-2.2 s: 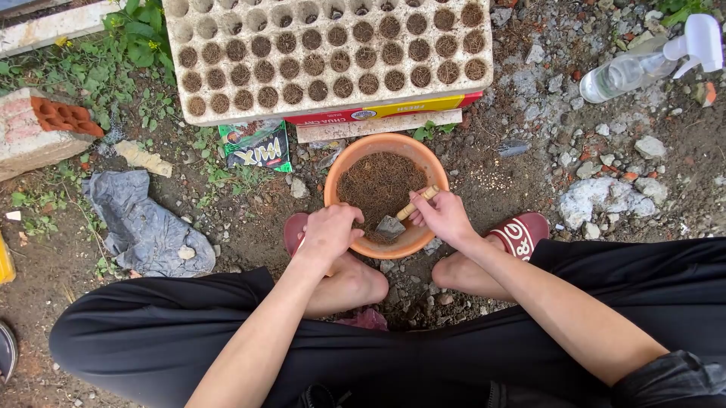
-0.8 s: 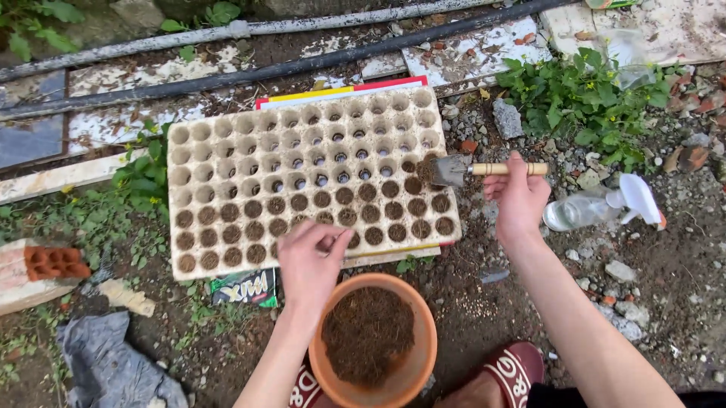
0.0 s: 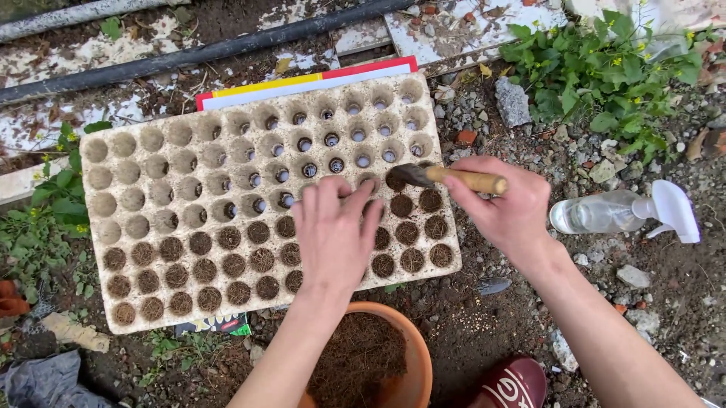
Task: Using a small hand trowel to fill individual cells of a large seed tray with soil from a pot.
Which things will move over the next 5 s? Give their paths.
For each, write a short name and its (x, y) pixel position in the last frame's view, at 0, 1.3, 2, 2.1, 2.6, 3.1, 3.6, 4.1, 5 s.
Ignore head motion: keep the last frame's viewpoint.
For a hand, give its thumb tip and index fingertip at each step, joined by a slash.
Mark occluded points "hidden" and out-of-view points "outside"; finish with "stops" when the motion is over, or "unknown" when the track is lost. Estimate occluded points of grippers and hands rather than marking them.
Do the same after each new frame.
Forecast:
small hand trowel with wooden handle: (442, 177) outside (355, 400) (365, 390) (437, 341) (470, 203) (430, 206) (432, 203) (418, 206)
left hand: (382, 198)/(373, 188) (304, 404)/(353, 402) outside outside outside (328, 401)/(317, 386) (324, 393)/(322, 347) (326, 391)/(318, 346) (336, 392)/(322, 406)
right hand: (448, 174)/(455, 173) outside/(357, 400) outside outside/(378, 394) (410, 356)/(403, 354) (438, 214)/(437, 204) (407, 211)/(399, 206) (404, 213)/(403, 203) (396, 212)/(396, 208)

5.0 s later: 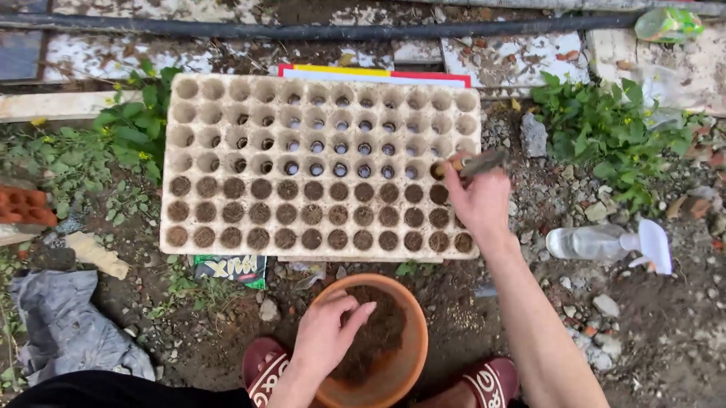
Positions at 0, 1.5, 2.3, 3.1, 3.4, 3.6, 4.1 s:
small hand trowel with wooden handle: (468, 165) (475, 161) (472, 150) (410, 292) (375, 302) (370, 294) (365, 297)
green seed packet: (230, 271) (230, 271) (230, 271) (230, 271) (241, 249) (243, 244) (234, 244)
left hand: (369, 309)/(352, 322) (358, 301)/(345, 251) (351, 298)/(340, 325) (235, 248)/(234, 242) (239, 230)/(228, 231) (238, 226)/(230, 228) (224, 244)/(221, 255)
right hand: (449, 167)/(449, 165) (455, 166)/(453, 157) (455, 154)/(456, 146) (405, 288)/(410, 296) (361, 296)/(377, 304) (357, 288)/(374, 297) (351, 292)/(369, 302)

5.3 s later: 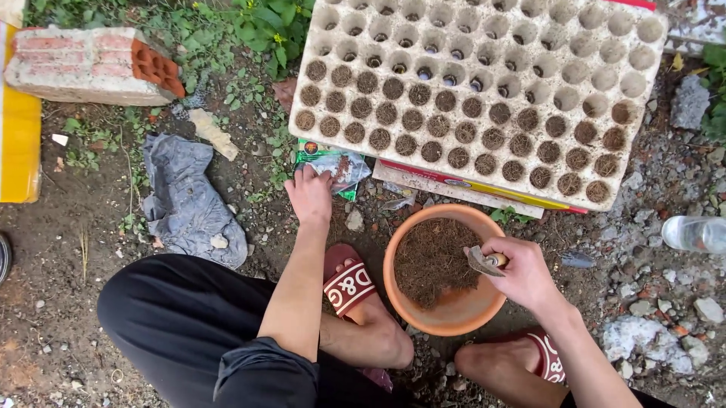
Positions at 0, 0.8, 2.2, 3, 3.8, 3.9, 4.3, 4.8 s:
small hand trowel with wooden handle: (488, 261) (491, 256) outside outside (511, 284) (511, 287) (519, 306) (495, 292)
green seed packet: (334, 169) (336, 176) (350, 181) stops
left hand: (331, 182)/(327, 177) (329, 179)/(324, 178) (606, 115)/(589, 120) (492, 253)/(467, 260) (396, 272)/(382, 274) (395, 266)/(378, 268) (399, 260)/(390, 256) (394, 264)/(386, 266)
right hand: (479, 261)/(484, 267) (481, 261)/(484, 260) outside outside (529, 302)/(519, 291) (517, 308)/(511, 292) (521, 312)/(524, 301) (497, 299)/(493, 287)

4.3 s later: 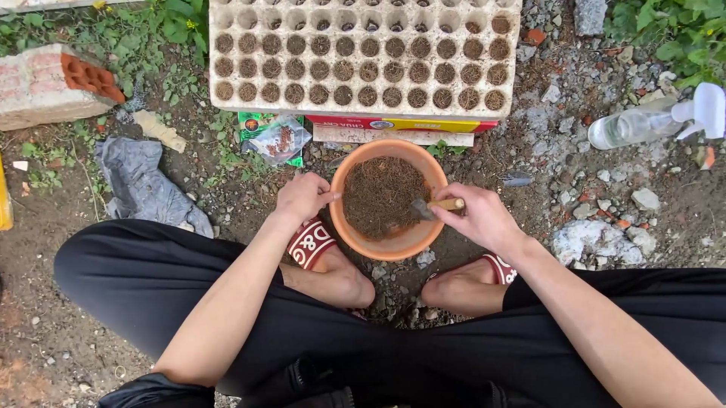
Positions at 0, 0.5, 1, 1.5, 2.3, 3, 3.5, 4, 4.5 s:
small hand trowel with wooden handle: (434, 206) (422, 207) (392, 228) (401, 232) (406, 211) (400, 217) (405, 215) (408, 212) (474, 143)
left hand: (334, 198)/(329, 198) (333, 205)/(328, 210) (333, 208)/(330, 218) (333, 208)/(330, 218) (334, 210)/(333, 221) (335, 210)/(334, 221) (335, 211)/(335, 221) (334, 212)/(333, 222) (341, 164)/(340, 171)
right hand: (437, 211)/(438, 201) (424, 212)/(420, 204) (395, 234)/(388, 226) (409, 236)/(396, 233) (413, 215)/(409, 208) (405, 222)/(399, 214) (414, 210)/(409, 208) (422, 201)/(414, 203) (511, 137)/(494, 136)

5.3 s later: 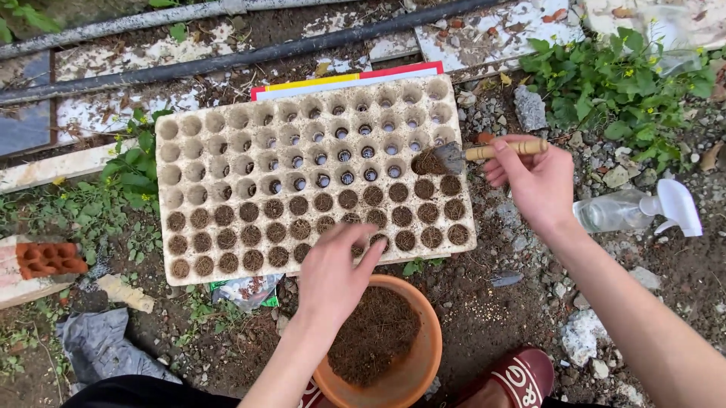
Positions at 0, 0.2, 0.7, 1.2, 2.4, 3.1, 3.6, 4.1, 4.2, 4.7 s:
small hand trowel with wooden handle: (474, 153) (467, 147) (475, 135) (451, 159) (496, 171) (523, 204) (511, 199) (560, 185) (554, 172) (491, 142)
left hand: (379, 242)/(374, 230) (412, 189)/(406, 167) (418, 189)/(409, 167) (423, 197)/(411, 171) (435, 196)/(414, 177) (316, 294)/(291, 342) (344, 272)/(342, 270) (399, 186)/(393, 185) stops
right hand: (499, 142)/(491, 143) (485, 138)/(479, 138) (490, 134)/(483, 129) (468, 171)/(458, 159) (511, 178)/(505, 164) (523, 240)/(508, 194) (503, 234)/(527, 215) (534, 196)/(534, 190) (521, 187)/(535, 170) (481, 150)/(489, 134)

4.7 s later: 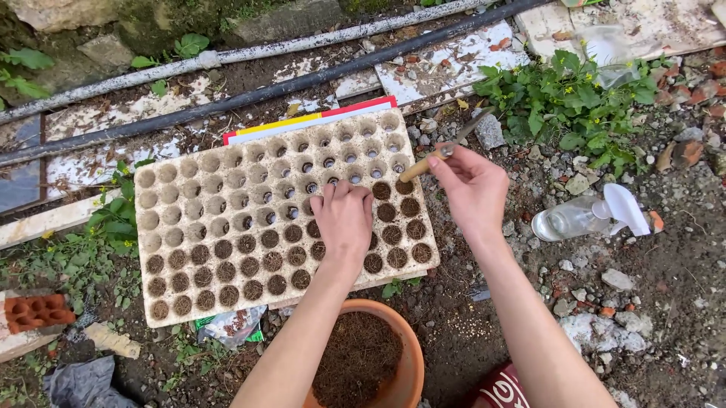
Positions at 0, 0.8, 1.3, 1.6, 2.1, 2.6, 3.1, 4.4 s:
small hand trowel with wooden handle: (442, 153) (393, 174) (406, 158) (396, 176) (418, 172) (402, 187) (405, 174) (425, 179)
left hand: (371, 198)/(368, 197) (357, 220)/(358, 222) (277, 302)/(269, 310) (274, 300)/(267, 300) (270, 294)/(268, 295) (272, 295)/(269, 290) (274, 289)/(270, 287) (260, 297)/(248, 324)
right hand: (434, 161)/(440, 146) (393, 185)/(389, 172) (403, 171)/(403, 166) (391, 190)/(396, 188) (411, 179)/(409, 171) (399, 197)/(397, 187) (402, 181)/(398, 174) (416, 187)/(415, 184)

